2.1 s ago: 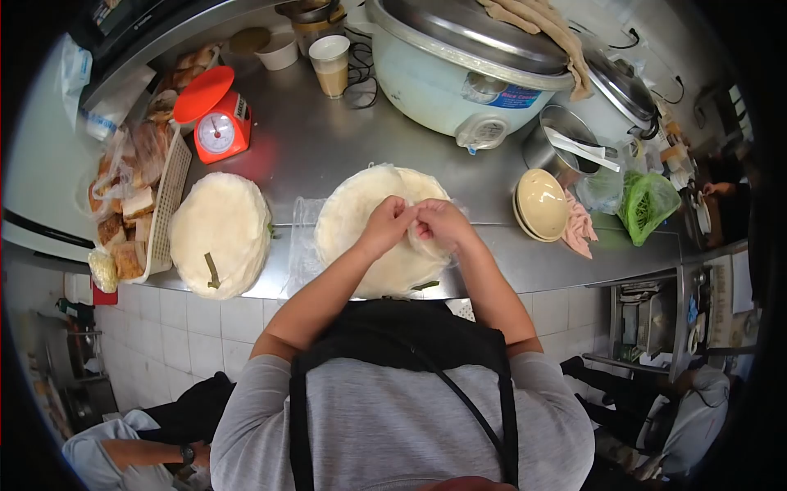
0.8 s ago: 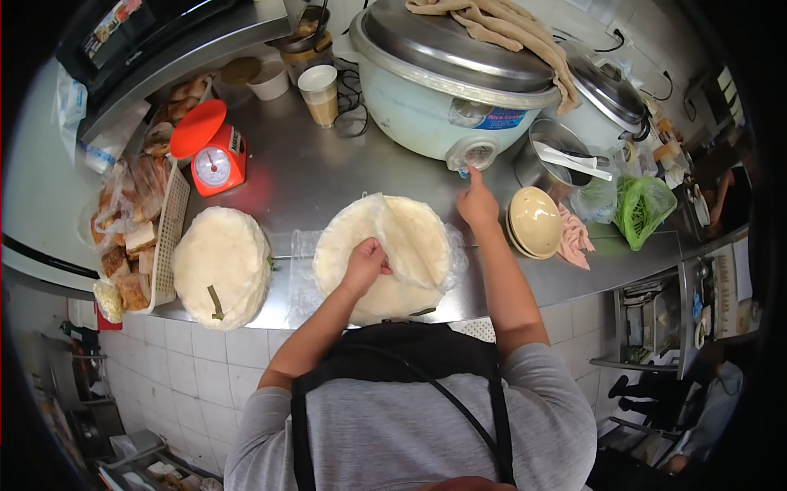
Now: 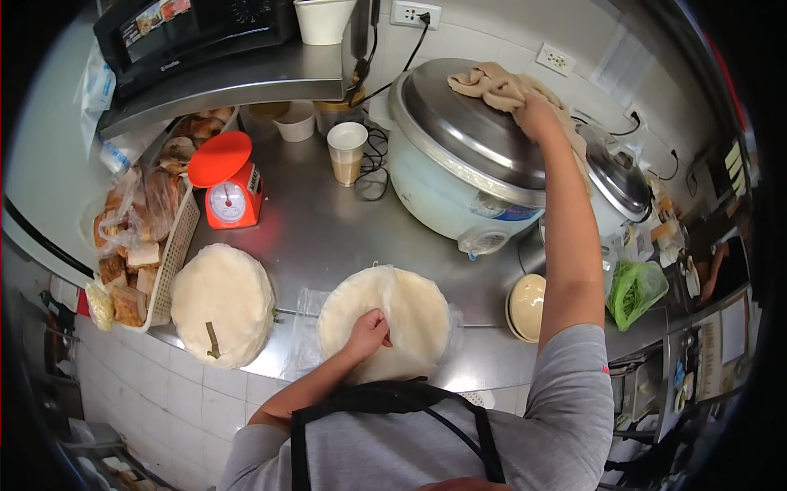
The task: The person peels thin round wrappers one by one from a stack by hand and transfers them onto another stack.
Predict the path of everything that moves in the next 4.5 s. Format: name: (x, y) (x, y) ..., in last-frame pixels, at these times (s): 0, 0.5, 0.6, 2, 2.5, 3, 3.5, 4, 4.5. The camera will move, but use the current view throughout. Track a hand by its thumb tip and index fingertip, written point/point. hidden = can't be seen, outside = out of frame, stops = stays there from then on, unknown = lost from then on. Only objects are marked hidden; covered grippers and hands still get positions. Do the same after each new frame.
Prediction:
thin round white wrapper: (398, 317) (384, 323) (389, 325) (384, 353) (383, 335) (387, 302) (376, 333) (349, 336) (348, 351)
left hand: (389, 319)/(393, 323) (394, 324)/(396, 326) (397, 326)/(399, 327) (380, 323)/(377, 317) (349, 309)/(342, 306) (354, 301)/(352, 295) (350, 349)/(352, 343) (325, 337)/(319, 325) (317, 329)/(301, 308)
right hand: (518, 109)/(523, 102) (380, 331)/(394, 304) (389, 330)/(399, 309) (391, 313)/(398, 304) (404, 306)/(409, 302) (423, 285)/(420, 289) (359, 351)/(360, 331) (325, 337)/(325, 331) (337, 339)/(335, 334)

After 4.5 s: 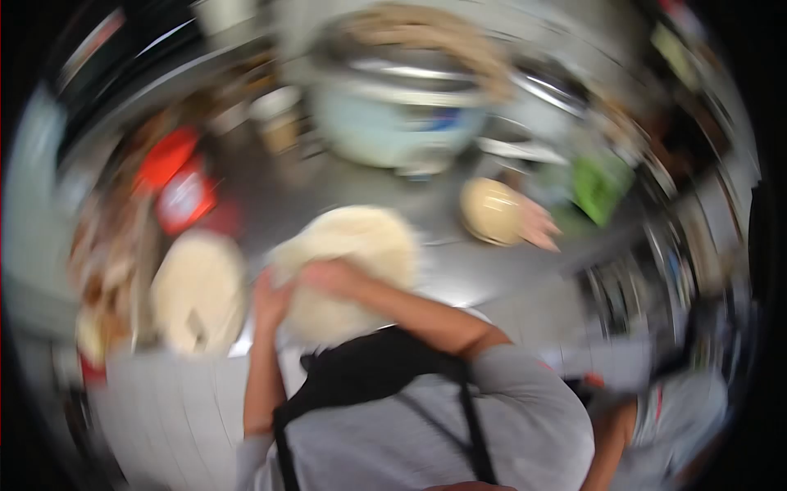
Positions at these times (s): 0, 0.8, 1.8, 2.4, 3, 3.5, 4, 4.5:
thin round white wrapper: (322, 295) (355, 281) (366, 279) (444, 204) (406, 268) (179, 254) (203, 294) (200, 294)
thin round white wrapper: hidden hidden hidden (340, 251) (328, 272) (305, 277) (305, 277) (322, 274)
left hand: (288, 282)/(269, 269) (359, 238)/(351, 239) (365, 234)/(356, 229) (282, 244)/(277, 247) (333, 278)/(315, 237) (128, 298)/(128, 286) (171, 336)/(172, 321) (275, 278)/(292, 284)
right hand: (306, 282)/(304, 279) (401, 251)/(407, 250) (389, 242)/(394, 236) (498, 186)/(498, 190) (360, 240)/(369, 233) (179, 249)/(173, 246) (249, 308)/(245, 300) (309, 297)/(311, 293)

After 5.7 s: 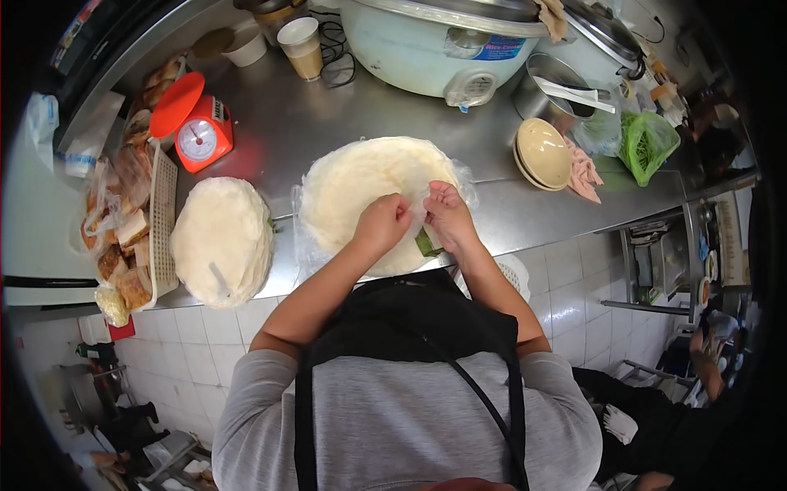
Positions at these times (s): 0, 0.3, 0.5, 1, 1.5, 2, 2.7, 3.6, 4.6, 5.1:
thin round white wrapper: (381, 206) (392, 210) (391, 204) (400, 216) (399, 216) (390, 204) (399, 219) (401, 222) (374, 195) (385, 222)
left hand: (409, 213)/(404, 202) (385, 196)/(383, 194) (374, 190)/(372, 184) (395, 187)/(395, 193) (388, 195)/(385, 195) (360, 178)/(352, 182) (400, 188)/(400, 191) (389, 177)/(382, 175) (316, 189)/(318, 194) (368, 171)/(360, 158)
right hand: (425, 198)/(428, 186) (410, 204)/(412, 208) (407, 207)/(411, 210) (415, 223)/(418, 224) (416, 211)/(420, 212) (420, 204)/(428, 205) (418, 193)/(419, 190) (423, 178)/(421, 174) (422, 134)/(428, 140) (386, 182)/(396, 182)

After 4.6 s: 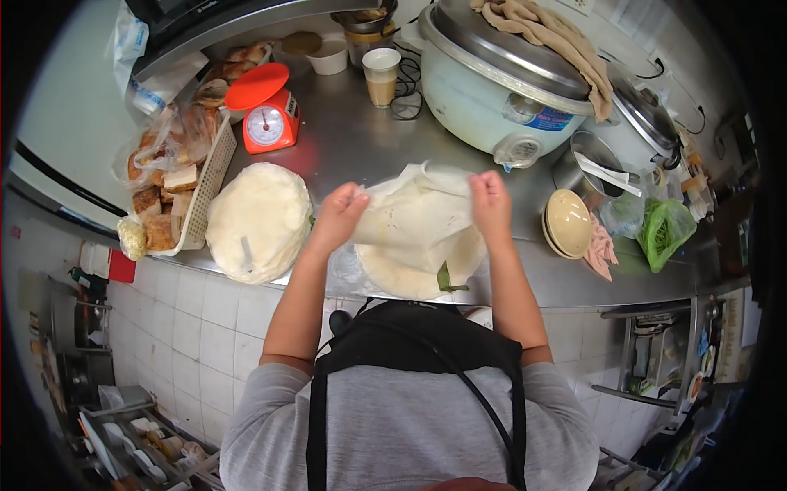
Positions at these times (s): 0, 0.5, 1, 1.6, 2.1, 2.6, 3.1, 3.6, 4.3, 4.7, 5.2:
thin round white wrapper: (416, 218) (419, 244) (420, 219) (328, 202) (245, 196) (222, 235) (244, 218) (253, 220) (248, 220) (248, 220) hidden
thin round white wrapper: hidden hidden hidden (441, 212) (441, 235) (391, 230) (391, 230) (391, 230) (396, 241) (339, 194) (258, 222)
left hand: (367, 199)/(367, 205) (414, 198)/(411, 186) (371, 168)/(369, 170) (278, 168)/(279, 172) (205, 166)/(210, 168) (187, 193)/(188, 188) (206, 234)/(211, 226) (220, 255)/(225, 243) (369, 239)/(367, 204) (289, 174)/(293, 175) (224, 258)/(227, 251)
right hand: (468, 178)/(472, 185) (429, 209)/(438, 211) (476, 215)/(485, 216) (494, 196)/(493, 204) (472, 214)/(493, 208) (216, 225)/(218, 203) (268, 232)/(257, 226) (304, 245)/(307, 228) (424, 240)/(422, 236) (376, 168)/(381, 169) (288, 240)/(280, 238)

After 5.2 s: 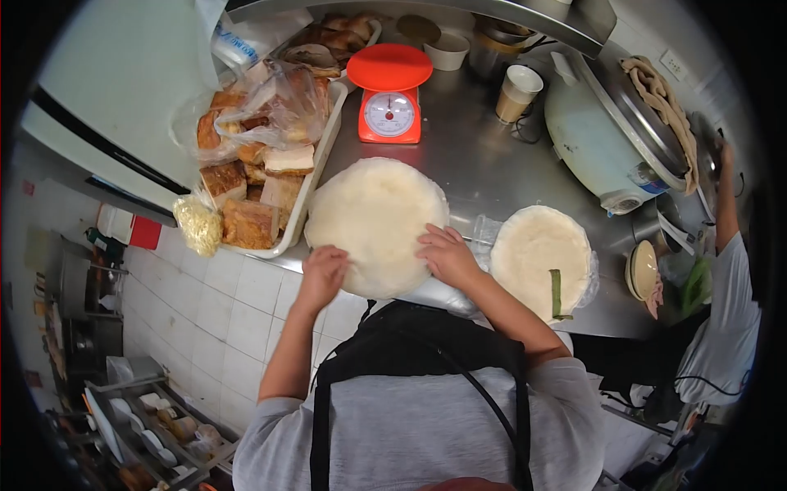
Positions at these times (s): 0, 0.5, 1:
left hand: (342, 267)/(347, 260) (364, 218)/(354, 190) (375, 219)/(370, 198)
right hand: (431, 258)/(421, 254) (395, 223)/(408, 193) (505, 264)/(519, 244)

